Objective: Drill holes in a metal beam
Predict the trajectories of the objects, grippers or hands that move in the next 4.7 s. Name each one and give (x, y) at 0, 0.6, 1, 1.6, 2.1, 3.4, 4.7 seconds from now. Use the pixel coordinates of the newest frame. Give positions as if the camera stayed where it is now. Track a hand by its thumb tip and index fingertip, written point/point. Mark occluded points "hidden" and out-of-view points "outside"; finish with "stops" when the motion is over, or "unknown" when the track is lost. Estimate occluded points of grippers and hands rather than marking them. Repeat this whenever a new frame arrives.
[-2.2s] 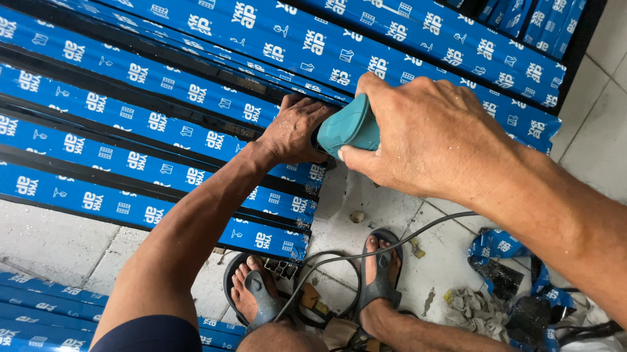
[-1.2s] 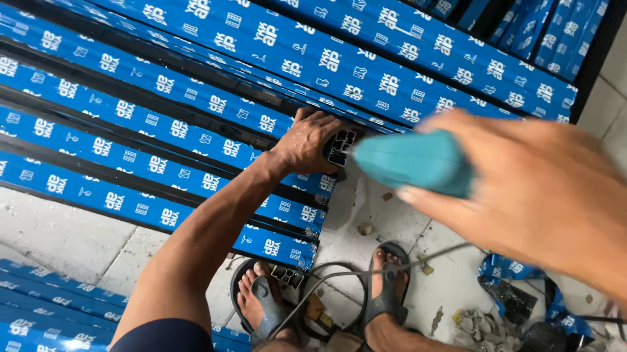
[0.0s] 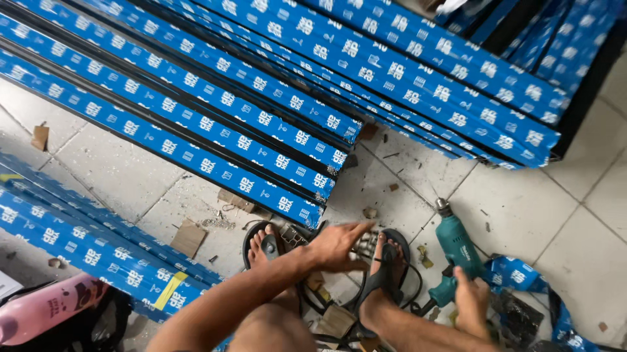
short metal profile jig with yellow tape: (364, 244) (356, 225) (356, 225) (356, 225) (356, 225) (318, 234) (297, 250)
long metal beam in blue film: (162, 145) (162, 145) (162, 145) (134, 142) (161, 155) (153, 158) (133, 156)
left hand: (367, 266)/(375, 220) (316, 271)/(315, 253) (260, 211)/(259, 215) (268, 203)/(265, 214) (274, 205)/(261, 212) (272, 211)/(259, 214) (260, 211)/(255, 207)
right hand: (458, 267)/(461, 278) (522, 292)/(525, 269) (379, 271)/(383, 233) (316, 219)/(321, 219) (325, 221)/(331, 226) (319, 234)/(321, 231) (303, 229)/(297, 244)

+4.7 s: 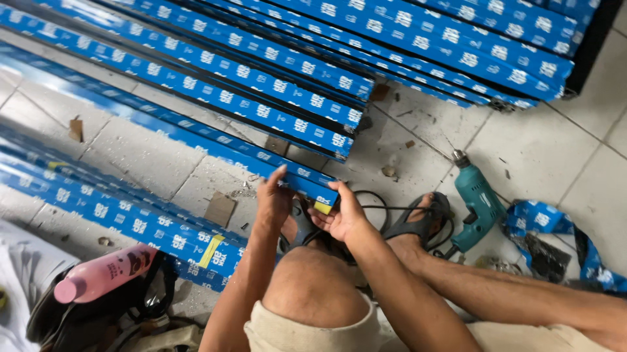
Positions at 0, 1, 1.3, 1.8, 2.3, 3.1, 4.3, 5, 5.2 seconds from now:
short metal profile jig with yellow tape: (323, 205) (332, 190) (334, 186) (337, 178) (332, 190) (335, 178) stops
long metal beam in blue film: (167, 125) (175, 111) (177, 112) (168, 113) (165, 124) (179, 118) (216, 125) (224, 130) (223, 128)
left hand: (287, 167)/(280, 166) (337, 174)/(323, 182) (340, 170)/(320, 184) (321, 164)/(309, 188) (288, 168)/(281, 182) (312, 192)/(316, 155) (333, 194)/(338, 158) (330, 193)/(341, 159) (329, 192)/(341, 158)
right hand: (328, 181)/(323, 199) (349, 164)/(330, 193) (325, 198)/(349, 159) (328, 189)/(341, 173) (332, 194)/(335, 193) (333, 178)/(337, 177) (495, 209)/(511, 195) (484, 214)/(501, 216) (482, 210)/(500, 213)

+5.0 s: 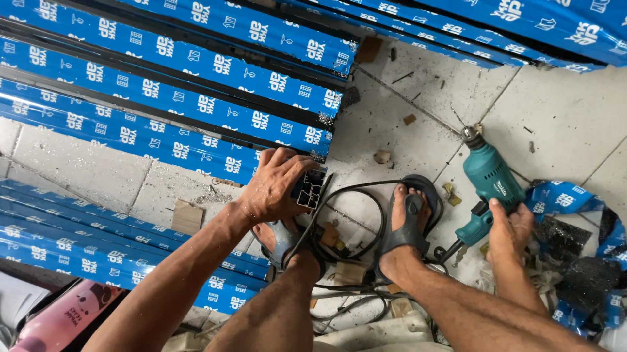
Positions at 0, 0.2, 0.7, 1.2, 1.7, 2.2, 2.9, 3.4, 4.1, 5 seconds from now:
long metal beam in blue film: (157, 142) (155, 140) (149, 137) (154, 135) (170, 140) (175, 138) (180, 140) (176, 140) (175, 141) (181, 142)
left hand: (307, 206)/(316, 166) (305, 206)/(316, 166) (311, 205)/(316, 160) (318, 205)/(316, 158) (318, 209)/(317, 158) (321, 207)/(320, 163) (313, 206)/(317, 160) (314, 205)/(316, 164) (308, 205)/(317, 165) (307, 206)/(318, 166)
right hand: (496, 201)/(517, 200) (495, 200)/(516, 200) (394, 168)/(403, 138) (384, 160)/(393, 140) (391, 204)/(396, 190) (391, 202)/(396, 188) (392, 202)/(397, 188) (391, 202)/(397, 188) (474, 195)/(502, 184) (530, 180)/(494, 196)

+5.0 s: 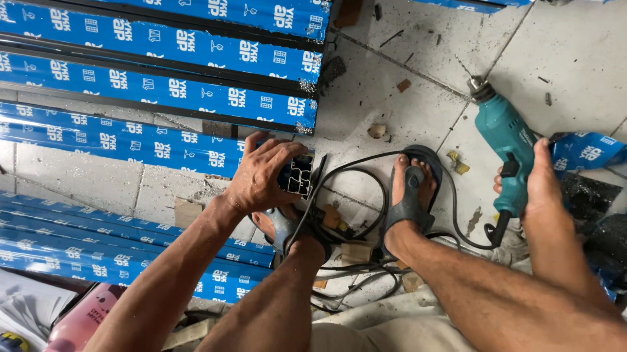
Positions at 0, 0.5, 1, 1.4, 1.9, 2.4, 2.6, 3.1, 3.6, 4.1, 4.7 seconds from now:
teal electric drill: (508, 140) outside outside (258, 297) (238, 269) (220, 268) (210, 274) (245, 227) (253, 224) (251, 230) (246, 243)
short metal profile jig with yellow tape: (298, 175) (294, 172) (296, 173) (297, 175) (294, 177) (294, 177) (291, 183) hidden hidden hidden (281, 183)
long metal beam in blue film: (152, 144) (146, 149) (119, 156) (103, 149) (108, 150) (112, 150) (121, 152) (148, 157) (149, 157) (146, 162) (136, 161)
left hand: (298, 192)/(303, 150) (301, 193)/(300, 150) (300, 196)/(301, 152) (304, 194)/(306, 152) (302, 192)/(303, 152) (302, 192)/(300, 151) (304, 191)/(299, 155) (302, 188)/(308, 157) (299, 186)/(304, 161) (291, 180)/(294, 163) (299, 185)/(289, 169)
right hand: (547, 137)/(506, 159) outside/(608, 208) (532, 326)/(572, 227) (312, 288)/(324, 201) (291, 268)/(297, 189) (274, 264)/(290, 196) (252, 258)/(277, 235) (253, 233)/(284, 198) (253, 230)/(289, 187) (273, 235)/(291, 188) (270, 244)/(291, 189)

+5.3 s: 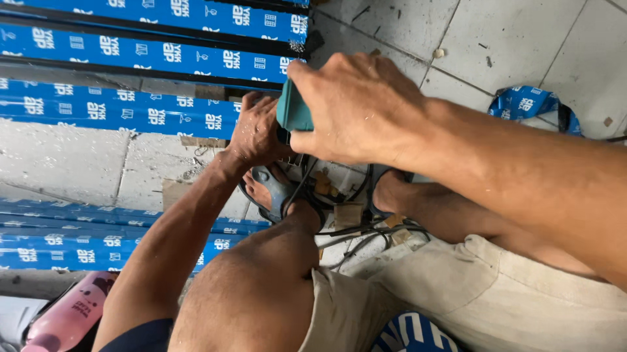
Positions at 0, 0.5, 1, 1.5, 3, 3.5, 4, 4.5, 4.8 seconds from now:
teal electric drill: (293, 108) (299, 119) (327, 114) (334, 132) (312, 141) (310, 142) stops
long metal beam in blue film: (142, 112) (139, 113) (145, 114) (152, 114) (161, 117) (154, 117) (152, 117) (144, 115) (129, 113)
left hand: (304, 139)/(292, 112) (305, 146)/(295, 104) (301, 148)/(298, 103) (288, 139)/(295, 106) (293, 137)/(293, 119) (293, 137)/(293, 117) (292, 134)/(294, 111) (290, 140)/(295, 109) (302, 147)/(298, 104)
right hand: (299, 133)/(310, 94) (311, 143)/(312, 92) (337, 146)/(340, 95) (330, 159)/(339, 110) (314, 161)/(323, 121) (313, 164)/(323, 121) (314, 167)/(321, 115) (316, 167)/(317, 110) (319, 166)/(313, 108)

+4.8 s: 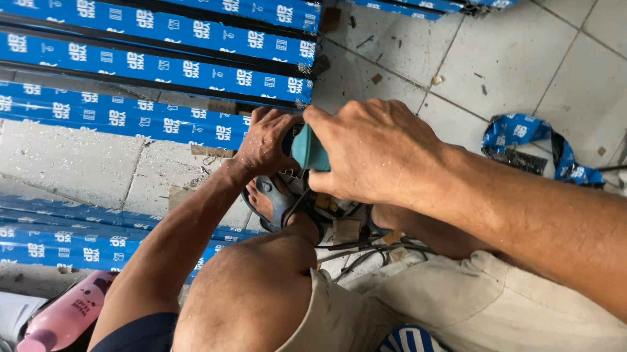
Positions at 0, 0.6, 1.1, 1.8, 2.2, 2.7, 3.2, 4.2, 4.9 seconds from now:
teal electric drill: (309, 149) (297, 150) (285, 151) (509, 114) (455, 144) (447, 120) stops
short metal profile jig with yellow tape: (291, 145) (293, 140) (295, 142) (297, 146) (295, 146) (293, 143) (211, 91) (202, 91) (210, 101)
long metal beam in blue film: (147, 117) (127, 116) (114, 116) (117, 113) (118, 106) (111, 103) stops
long metal beam in blue film: (157, 66) (157, 66) (157, 66) (157, 66) (157, 66) (157, 66) (117, 44) (90, 41) (94, 37)
left hand: (304, 159)/(303, 119) (305, 162)/(302, 120) (303, 162)/(302, 121) (298, 167)/(301, 125) (301, 168)/(299, 127) (306, 160)/(297, 120) (245, 106)/(203, 72) (237, 108)/(197, 78) (242, 119)/(199, 88)
right hand: (318, 173)/(316, 120) (317, 170)/(324, 130) (313, 177)/(319, 140) (526, 102)/(521, 107) (480, 143)/(453, 148) (367, 105)/(367, 88) (304, 98)/(311, 92) (309, 103)/(305, 89) (300, 120)/(307, 84)

